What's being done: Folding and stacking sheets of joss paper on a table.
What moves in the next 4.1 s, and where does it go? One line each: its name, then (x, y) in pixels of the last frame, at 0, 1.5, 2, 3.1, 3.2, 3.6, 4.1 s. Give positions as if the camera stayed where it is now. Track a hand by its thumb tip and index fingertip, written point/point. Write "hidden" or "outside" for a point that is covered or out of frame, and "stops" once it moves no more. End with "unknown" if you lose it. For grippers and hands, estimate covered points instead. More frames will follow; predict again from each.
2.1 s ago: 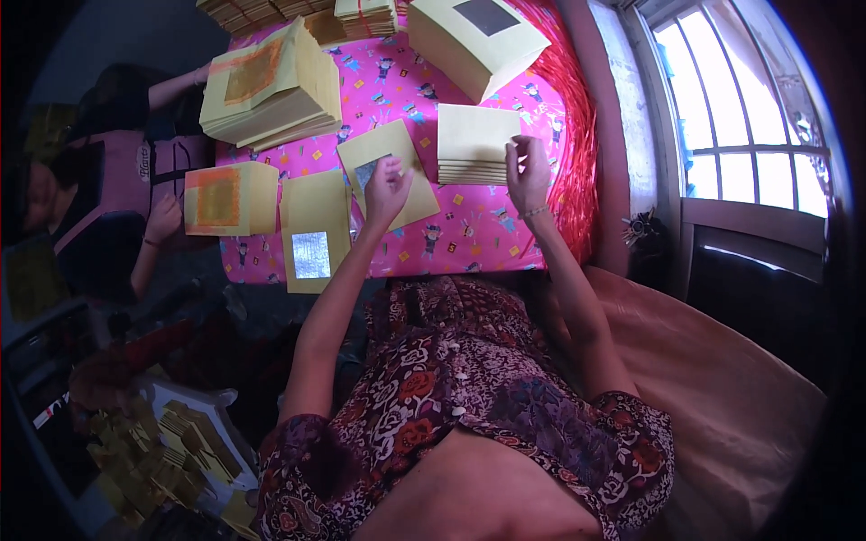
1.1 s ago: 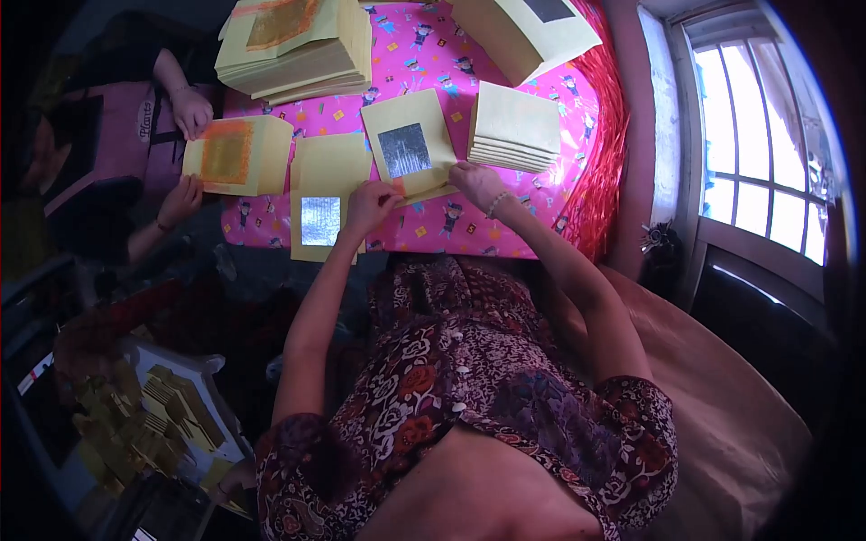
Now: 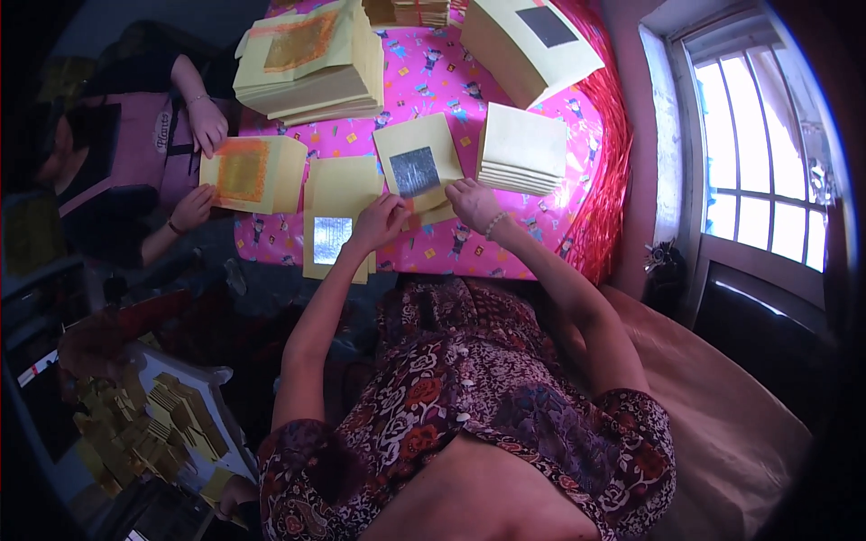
yellow joss paper sheets with silver foil: (418, 164) (415, 149) (416, 148) stops
left hand: (410, 216)/(403, 204) (393, 164)/(381, 161) (393, 164)/(377, 158) (417, 174)/(405, 161) (417, 175)/(405, 162) (397, 172)/(390, 163) (384, 162)/(385, 168)
right hand: (455, 200)/(453, 195) (436, 148)/(451, 146) (437, 149)/(454, 146) (430, 166)/(438, 161) (430, 167)/(437, 162) (424, 171)/(434, 156) (428, 169)/(426, 161)

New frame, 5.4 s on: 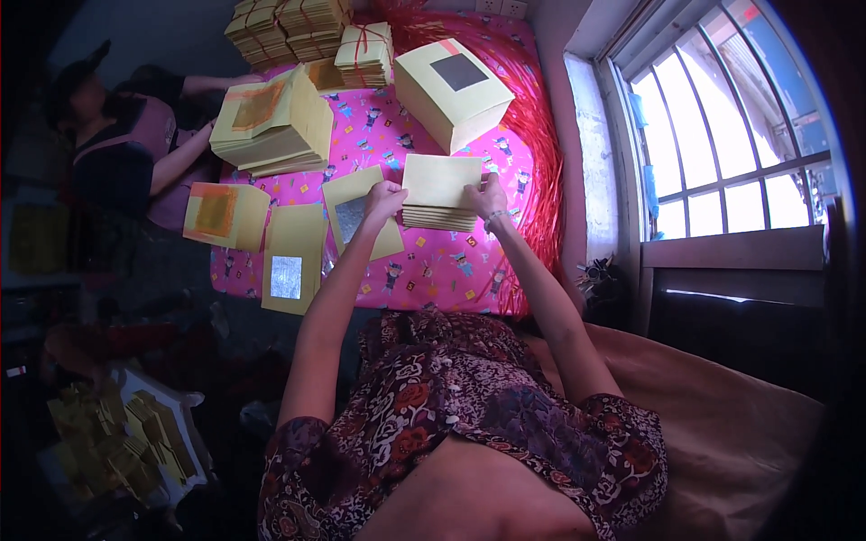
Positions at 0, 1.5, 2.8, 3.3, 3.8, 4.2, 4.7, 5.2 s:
left hand: (408, 190)/(402, 193) (433, 214)/(435, 203) (444, 202)/(415, 203) (385, 226)/(360, 221) (353, 241)/(340, 244) (348, 241)/(337, 240) (331, 260)/(336, 249) (345, 246)/(340, 244)
right hand: (467, 186)/(482, 179) (464, 194)/(471, 170) (473, 198)/(493, 191) (436, 204)/(440, 188) (386, 250)/(388, 227) (384, 259)/(385, 226) (395, 255)/(392, 245) (391, 233)/(401, 235)

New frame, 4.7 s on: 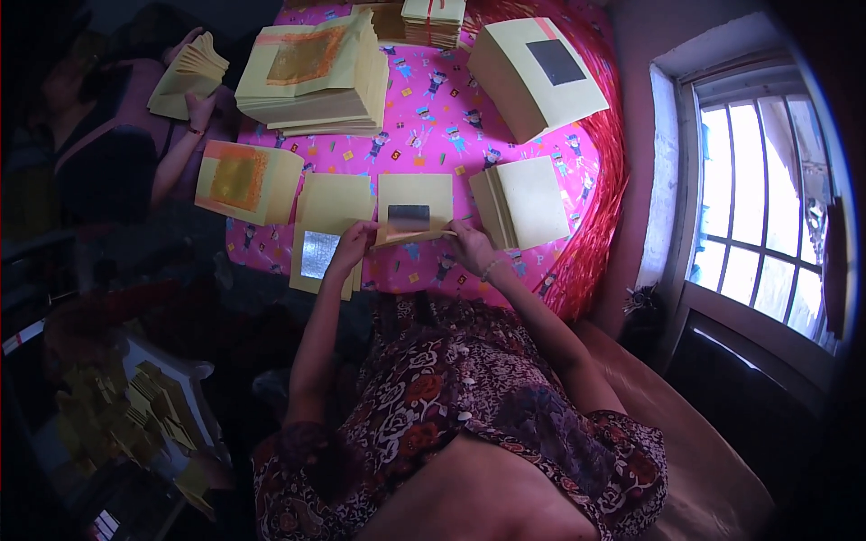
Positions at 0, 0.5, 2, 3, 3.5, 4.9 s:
left hand: (372, 238)/(378, 225) (390, 224)/(383, 219) (391, 212)/(373, 206) (414, 219)/(397, 209) (414, 222)/(399, 209) (393, 214)/(374, 211)
right hand: (448, 243)/(446, 231) (445, 217)/(453, 219) (442, 207)/(454, 209) (426, 225)/(431, 220) (430, 233)/(431, 225) (424, 221)/(433, 215)

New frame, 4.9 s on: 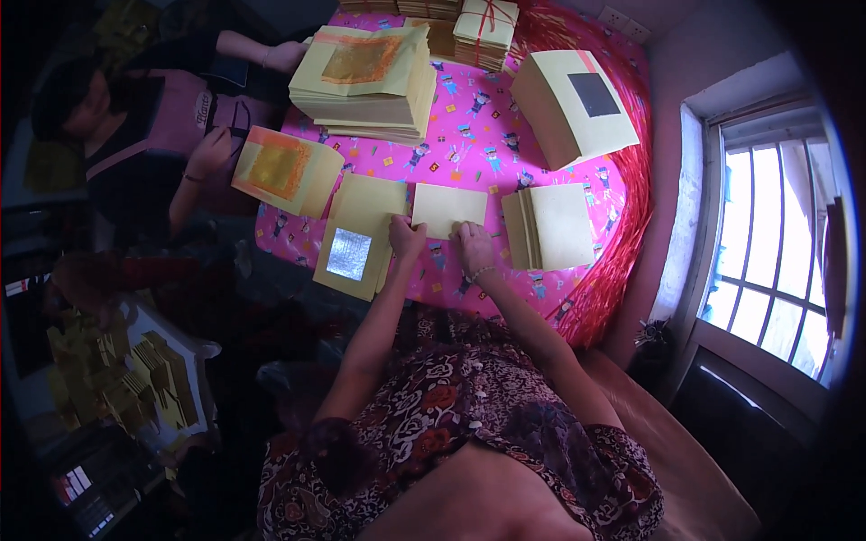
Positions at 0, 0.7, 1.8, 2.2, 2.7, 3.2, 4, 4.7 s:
yellow joss paper sheets with silver foil: (449, 211) (417, 229) (371, 255) stops
left hand: (424, 224)/(405, 219) (359, 270)/(335, 272) (340, 280)/(336, 276) (341, 273)/(333, 269) (343, 276)/(328, 269) (339, 281)/(330, 283) (337, 281)/(320, 276) (337, 279)/(321, 275)
right hand: (453, 234)/(462, 230) (428, 212)/(432, 200) (389, 213)/(381, 201) (391, 211)/(386, 203) (405, 213)/(389, 210) (411, 204)/(396, 208) (407, 205)/(395, 211) (413, 204)/(402, 201)

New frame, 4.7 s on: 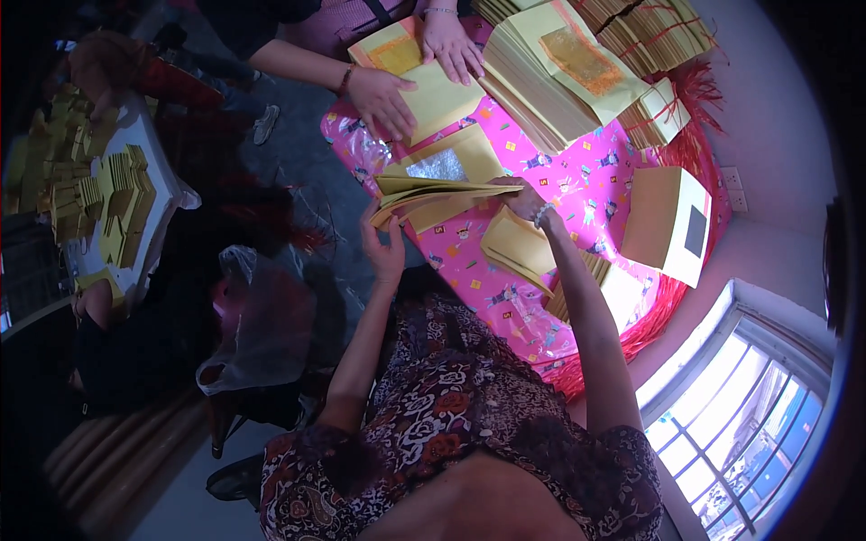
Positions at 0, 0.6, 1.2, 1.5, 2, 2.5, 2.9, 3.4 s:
left hand: (393, 218)/(379, 203) (391, 215)/(377, 204) (389, 215)/(377, 200) (396, 215)/(387, 211) (386, 200)/(378, 188) (386, 198)/(379, 189) (398, 209)/(387, 196) (407, 204)/(396, 192)
right hand: (497, 195)/(488, 185) (496, 195)/(481, 192) (497, 196)/(485, 189) (496, 195)/(489, 183) (484, 176)/(482, 161) (484, 173)/(495, 143) (488, 189)/(485, 173) (477, 192)/(474, 176)

